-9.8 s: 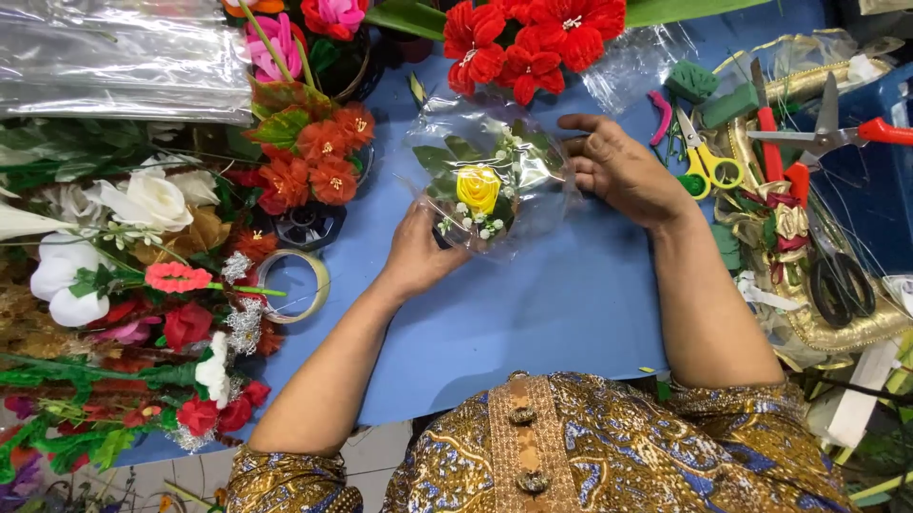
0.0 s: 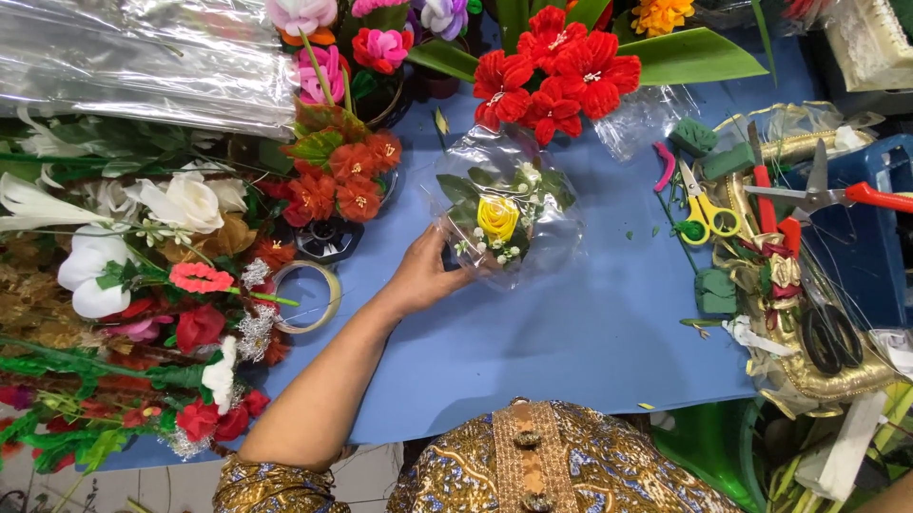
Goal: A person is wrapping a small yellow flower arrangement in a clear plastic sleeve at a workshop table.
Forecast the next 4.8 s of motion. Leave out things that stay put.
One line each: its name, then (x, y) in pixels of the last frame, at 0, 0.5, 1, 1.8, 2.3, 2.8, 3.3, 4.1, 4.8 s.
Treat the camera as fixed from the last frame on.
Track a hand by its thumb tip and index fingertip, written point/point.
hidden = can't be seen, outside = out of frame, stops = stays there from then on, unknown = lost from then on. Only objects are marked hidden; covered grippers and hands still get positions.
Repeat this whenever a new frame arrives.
left hand: (482, 275)/(469, 216) (485, 275)/(468, 218) (482, 268)/(470, 216) (484, 272)/(468, 215) (481, 272)/(468, 216) (477, 272)/(467, 216) (476, 273)/(467, 217) (479, 271)/(467, 216) (470, 257)/(465, 214)

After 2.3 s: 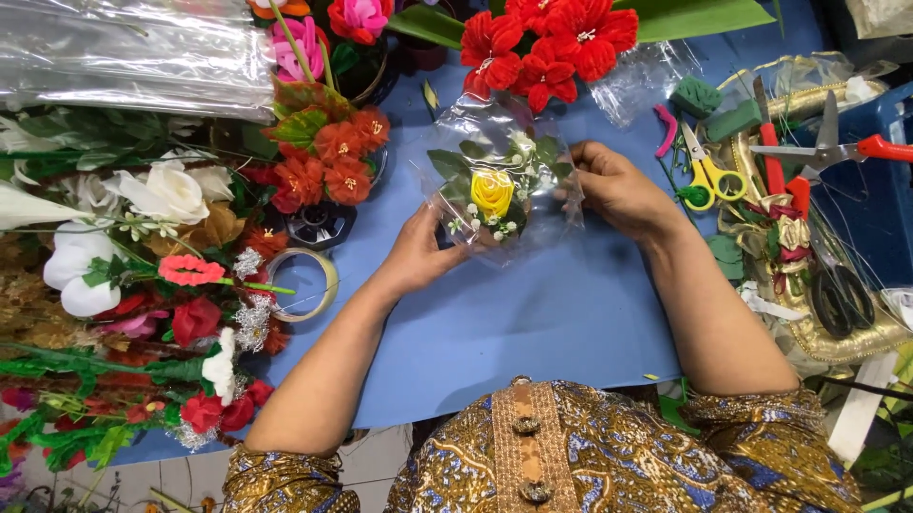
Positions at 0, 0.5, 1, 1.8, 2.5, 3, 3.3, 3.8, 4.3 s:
left hand: (479, 251)/(462, 194) (474, 251)/(461, 194) (473, 252)/(461, 194) (476, 250)/(461, 194) (465, 236)/(459, 191) (463, 229)/(459, 199) stops
right hand: (563, 176)/(560, 164) (571, 169)/(564, 159) (567, 168)/(562, 166) (588, 165)/(579, 160) (593, 168)/(584, 159) (594, 169)/(602, 145) (568, 195)/(566, 160) (559, 191)/(556, 154) (575, 184)/(568, 144)

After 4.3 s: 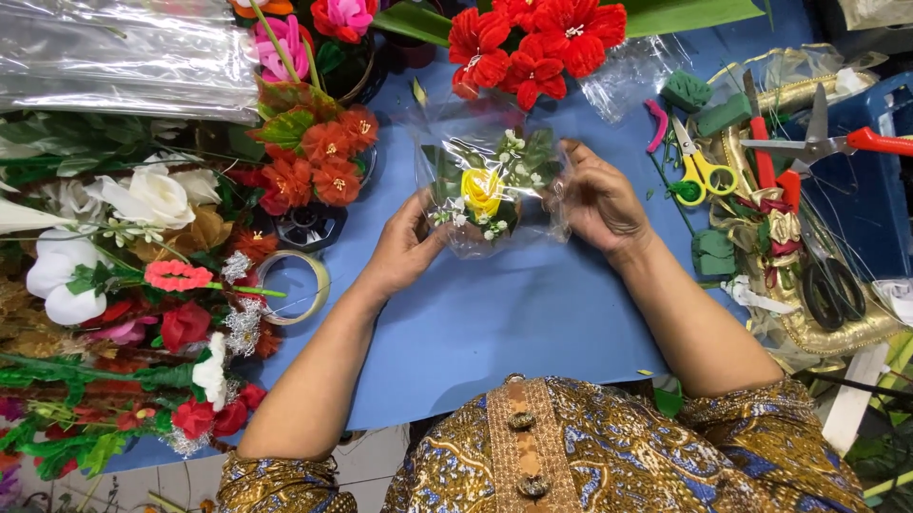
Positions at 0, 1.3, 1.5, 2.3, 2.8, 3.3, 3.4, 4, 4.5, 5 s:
left hand: (455, 226)/(451, 189) (451, 225)/(422, 188) (447, 225)/(425, 204) (479, 259)/(439, 208) (481, 247)/(429, 198) stops
right hand: (566, 182)/(558, 141) (544, 189)/(545, 155) (531, 199)/(539, 159) (518, 206)/(538, 164) (555, 192)/(556, 156) (590, 181)/(585, 161) (591, 198)/(581, 167) (568, 225)/(547, 201) (559, 222)/(537, 199) (559, 224)/(544, 212)

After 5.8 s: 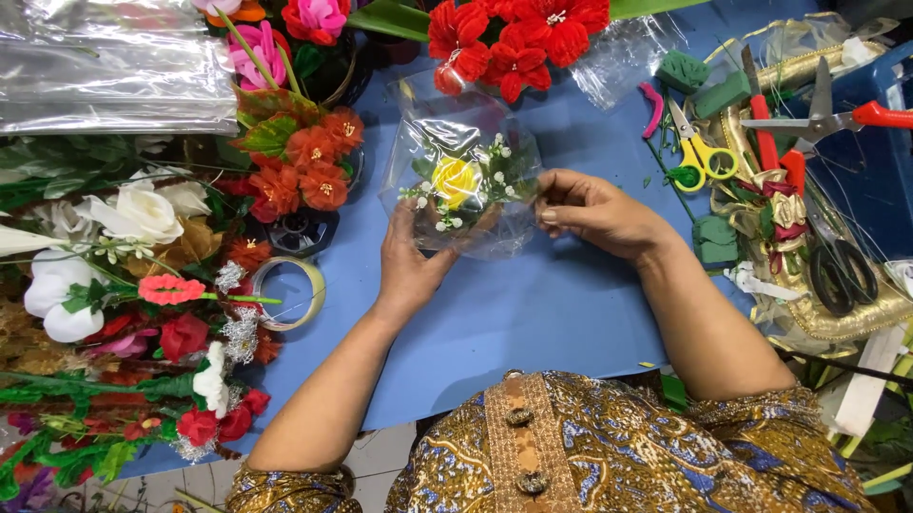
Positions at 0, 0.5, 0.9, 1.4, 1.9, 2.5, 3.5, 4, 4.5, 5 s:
right hand: (544, 216)/(529, 198) (532, 207)/(530, 194) (534, 211)/(534, 201) (525, 204)/(515, 192) (510, 201)/(506, 189) (527, 197)/(521, 186) (579, 181)/(589, 171) (537, 211)/(532, 214) (546, 198)/(550, 206) (550, 192)/(546, 205)

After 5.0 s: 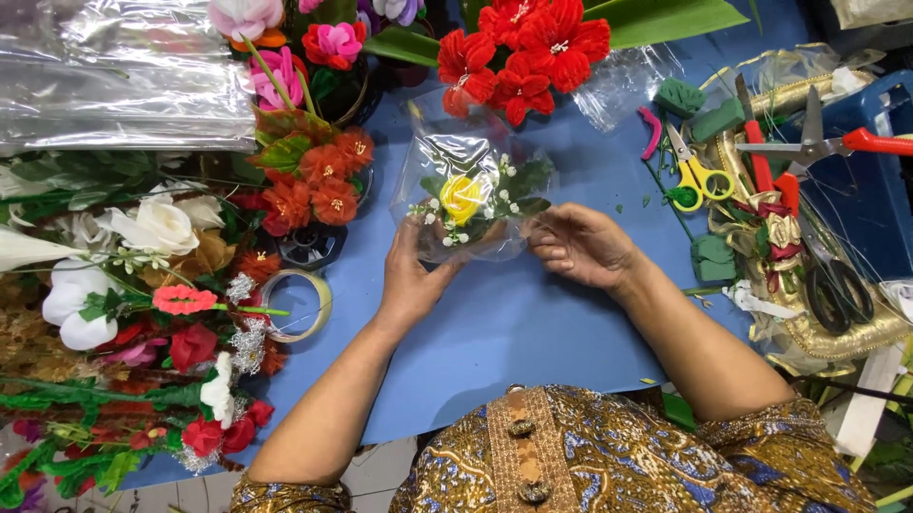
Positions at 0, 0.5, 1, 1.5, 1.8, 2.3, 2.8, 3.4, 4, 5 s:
right hand: (553, 210)/(550, 222) (551, 208)/(551, 206) (552, 197)/(550, 184) (571, 220)/(569, 207) (559, 232)/(554, 214) (549, 233)/(543, 222) (540, 231)/(533, 219) (538, 231)/(537, 226) (537, 231)/(538, 229) (524, 223)/(528, 205)

